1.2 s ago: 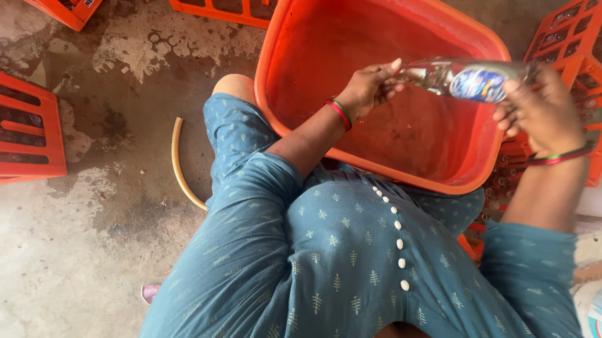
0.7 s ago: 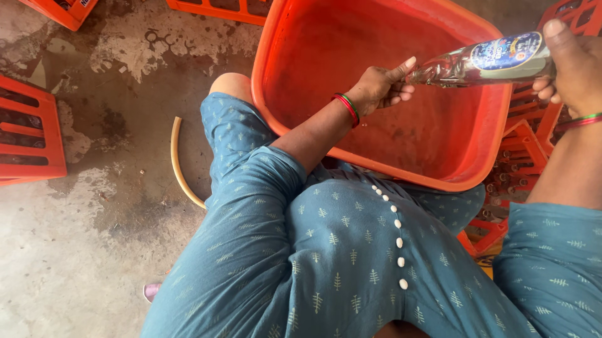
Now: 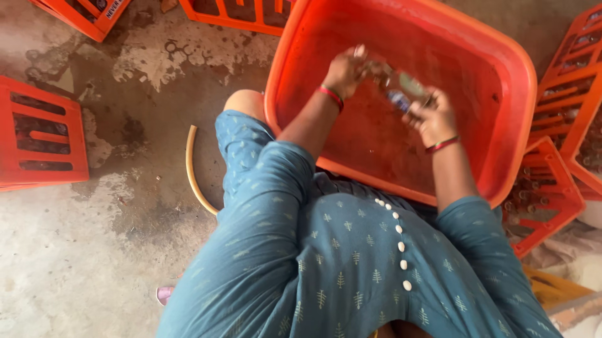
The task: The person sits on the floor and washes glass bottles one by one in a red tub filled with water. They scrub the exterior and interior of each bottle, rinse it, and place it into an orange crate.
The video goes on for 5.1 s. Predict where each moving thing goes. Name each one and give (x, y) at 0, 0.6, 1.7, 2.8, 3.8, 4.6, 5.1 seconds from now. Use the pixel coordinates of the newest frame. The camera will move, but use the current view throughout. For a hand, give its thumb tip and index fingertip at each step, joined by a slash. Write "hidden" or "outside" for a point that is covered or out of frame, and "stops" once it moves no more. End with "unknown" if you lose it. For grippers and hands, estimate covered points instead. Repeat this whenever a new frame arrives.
clear glass bottle with blue label: (397, 86) (385, 103) (392, 106) (421, 111) (462, 93) (471, 84) (450, 92)
left hand: (364, 47)/(366, 45) (359, 82)/(353, 76) (365, 80)/(357, 75) (420, 79)/(421, 73) (400, 75)/(395, 75) (400, 76)/(402, 71) (419, 58)/(418, 58)
right hand: (417, 104)/(427, 89) (399, 126)/(405, 105) (403, 127)/(409, 107) (449, 112)/(437, 101) (508, 85)/(505, 81) (522, 67)/(519, 65) (494, 98)/(485, 95)

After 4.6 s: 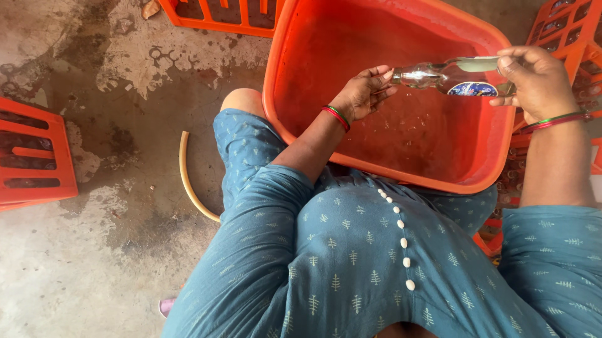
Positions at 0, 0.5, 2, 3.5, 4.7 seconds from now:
clear glass bottle with blue label: (455, 77) (436, 86) (431, 88) (411, 113) (484, 91)
left hand: (386, 74)/(387, 69) (404, 55)/(403, 55) (367, 80)/(368, 76) (341, 111)/(340, 102) unknown
right hand: (504, 59)/(500, 56) (478, 90)/(470, 87) (474, 75)/(469, 71) (428, 105)/(435, 96) (545, 108)/(493, 115)

